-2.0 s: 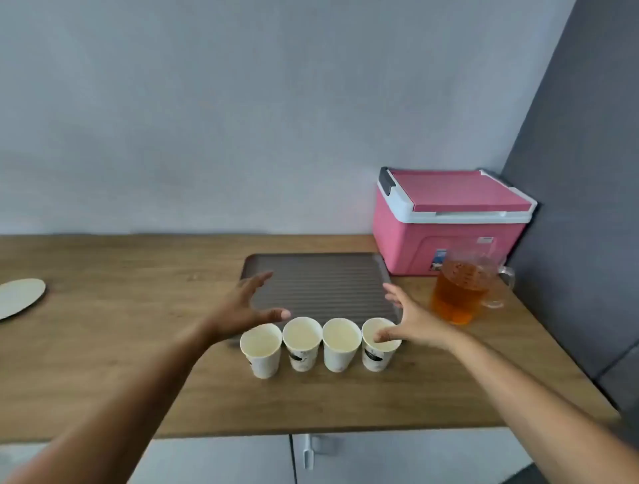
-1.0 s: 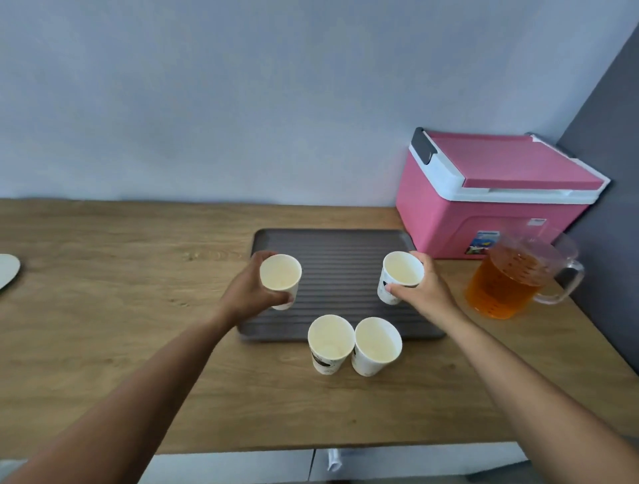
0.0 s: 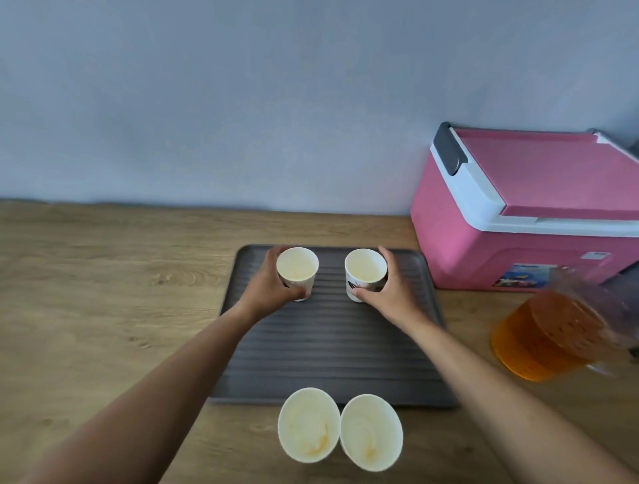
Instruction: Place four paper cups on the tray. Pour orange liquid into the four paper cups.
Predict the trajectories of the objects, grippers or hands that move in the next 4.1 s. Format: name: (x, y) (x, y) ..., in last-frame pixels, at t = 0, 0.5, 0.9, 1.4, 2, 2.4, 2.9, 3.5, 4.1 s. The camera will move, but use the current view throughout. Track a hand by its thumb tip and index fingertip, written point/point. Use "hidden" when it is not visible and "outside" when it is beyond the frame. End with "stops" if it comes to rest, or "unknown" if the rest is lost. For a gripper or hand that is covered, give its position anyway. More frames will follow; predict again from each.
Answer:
white paper cup: (309, 425) (309, 425) (309, 425) (292, 399) (295, 329) stops
white paper cup: (370, 432) (370, 432) (370, 432) (376, 406) (369, 332) stops
left hand: (310, 294)/(291, 251) (263, 342)/(252, 318) outside/(303, 387) (308, 439)/(289, 374) (305, 356)/(290, 316) (304, 375)/(287, 315) (281, 390)/(281, 368) (513, 386)/(504, 361) (581, 282)/(569, 276)
right hand: (351, 296)/(376, 251) (393, 352)/(412, 314) outside/(386, 389) (354, 437)/(386, 384) (351, 357)/(375, 320) (356, 368)/(381, 320) (434, 409)/(437, 397) outside/(625, 415) outside

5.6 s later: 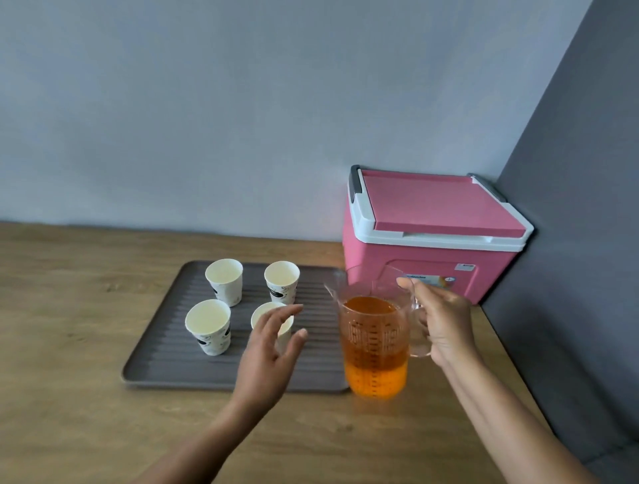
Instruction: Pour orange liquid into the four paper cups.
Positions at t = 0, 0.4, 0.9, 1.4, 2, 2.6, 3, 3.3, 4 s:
clear plastic measuring pitcher: (374, 335) (353, 325) (352, 327) (346, 322) stops
left hand: (307, 331)/(304, 305) (284, 338)/(254, 298) (290, 335)/(265, 303) (287, 337)/(266, 300) (281, 342)/(260, 306) (285, 344)/(262, 308) (284, 344)/(262, 310) stops
right hand: (412, 285)/(404, 281) (382, 267)/(374, 268) (365, 268)/(356, 266) (339, 266)/(331, 274) (325, 268)/(319, 275) (321, 269)/(318, 276) (317, 269)/(317, 282) stops

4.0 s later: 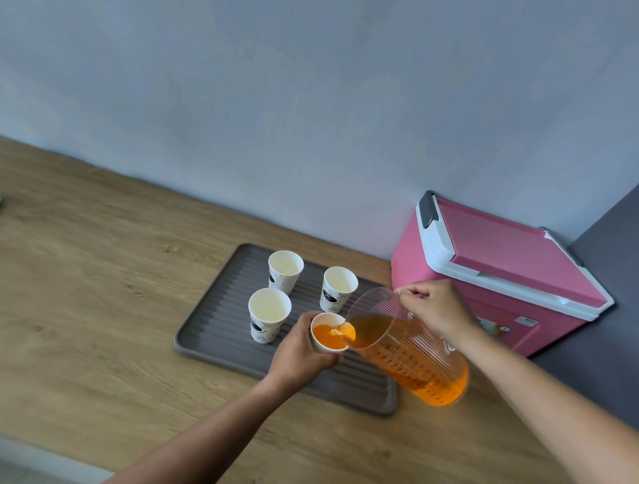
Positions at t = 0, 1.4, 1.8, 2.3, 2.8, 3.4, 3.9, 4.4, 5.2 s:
white paper cup: (269, 314) (269, 314) (269, 314) (269, 314) (269, 312) (294, 299) (292, 291) stops
clear plastic measuring pitcher: (408, 348) (408, 350) (411, 352) (408, 343) (387, 338) (390, 311) (382, 300) stops
left hand: (343, 358)/(328, 317) (345, 348)/(327, 310) (345, 350)/(326, 310) (299, 348)/(286, 320) (288, 332)/(256, 291) (310, 319)/(286, 279) (311, 311)/(286, 270) (312, 312)/(287, 270) (317, 315)/(290, 273)
right hand: (396, 291)/(393, 304) (435, 295)/(426, 300) (446, 300)/(436, 300) (433, 286)/(428, 294) (402, 271)/(397, 279) (391, 244)/(392, 260) (368, 234)/(371, 251) (364, 235)/(380, 256) (365, 234)/(387, 256)

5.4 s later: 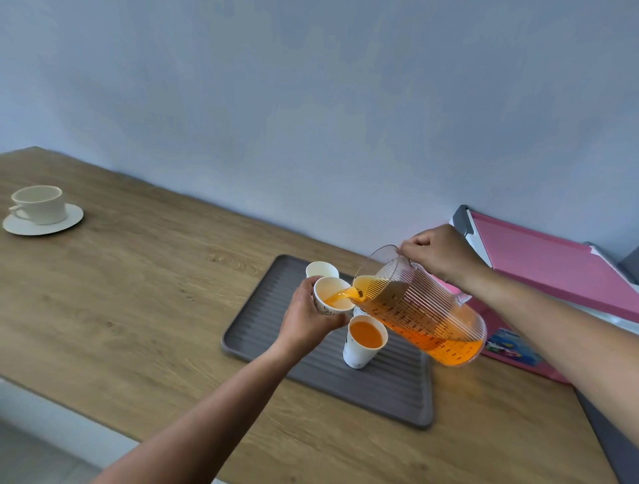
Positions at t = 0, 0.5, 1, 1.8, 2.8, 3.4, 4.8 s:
white paper cup: (332, 300) (332, 301) (331, 305) (335, 308) (335, 307) (323, 308) (320, 313)
clear plastic measuring pitcher: (418, 308) (419, 308) (419, 310) (422, 314) (421, 316) (419, 318) (463, 335)
left hand: (352, 319)/(327, 281) (353, 319)/(327, 283) (352, 323)/(327, 287) (353, 327)/(330, 289) (356, 325)/(329, 287) (337, 326)/(315, 291) (384, 311)/(369, 267)
right hand: (401, 245)/(423, 265) (399, 244)/(419, 263) (401, 247)/(424, 264) (403, 249)/(425, 269) (408, 254)/(424, 276) (445, 257)/(436, 262) (495, 286)/(487, 294)

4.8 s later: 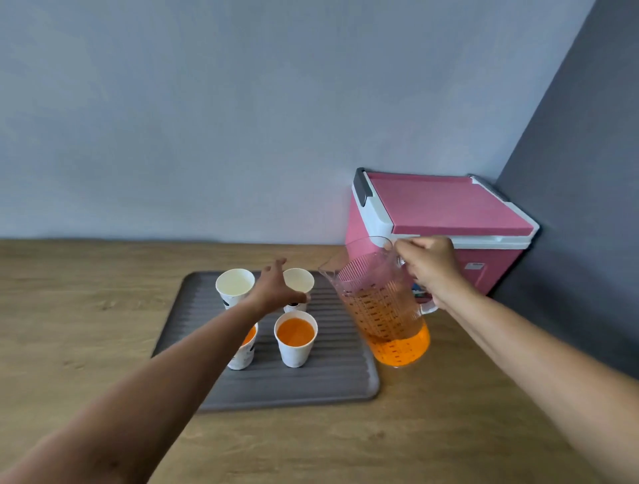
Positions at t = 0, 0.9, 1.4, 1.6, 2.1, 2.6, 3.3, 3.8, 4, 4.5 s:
white paper cup: (297, 288) (299, 256) (294, 295) (290, 302) (281, 312) (279, 319) stops
clear plastic measuring pitcher: (379, 303) (391, 267) (381, 266) (376, 269) (369, 272) stops
left hand: (309, 300)/(284, 259) (314, 270)/(289, 229) (311, 308)/(285, 265) (307, 316)/(280, 272) (301, 325)/(273, 280) (301, 332)/(272, 286) stops
right hand: (396, 246)/(390, 257) (400, 199)/(394, 207) (363, 202)/(369, 216) (350, 209)/(370, 228) (330, 212)/(344, 228) (329, 219)/(346, 232) (328, 217)/(341, 232) stops

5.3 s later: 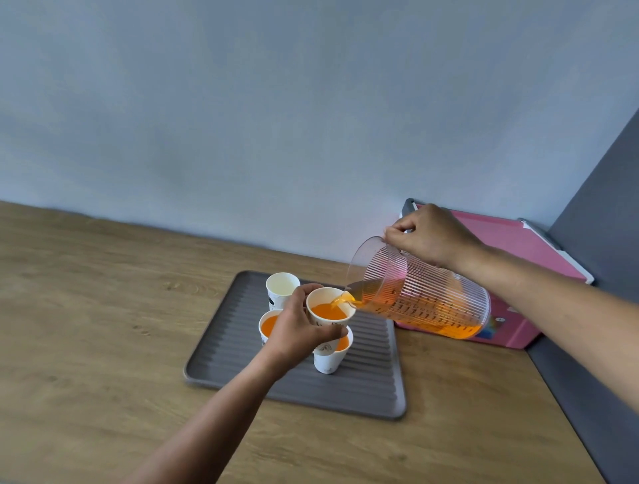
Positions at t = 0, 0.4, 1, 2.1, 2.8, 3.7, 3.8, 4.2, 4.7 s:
white paper cup: (329, 317) (332, 318) (334, 320) (345, 317) (337, 277) (338, 299) stops
clear plastic measuring pitcher: (418, 291) (421, 293) (423, 296) (433, 306) (418, 310) (417, 312) (417, 310) (407, 301) (382, 296)
left hand: (346, 331)/(324, 289) (348, 332)/(325, 290) (352, 334)/(329, 292) (362, 333)/(341, 291) (351, 284)/(332, 253) (346, 310)/(334, 280) (344, 313)/(334, 278) (318, 260)/(311, 240) (292, 305)/(278, 275)
right hand: (386, 231)/(395, 248) (387, 233)/(396, 252) (391, 234)/(399, 254) (410, 242)/(423, 263) (446, 257)/(437, 257) (452, 273)/(443, 277) (450, 271)/(441, 274) (438, 256)/(431, 255) (407, 245)/(401, 256)

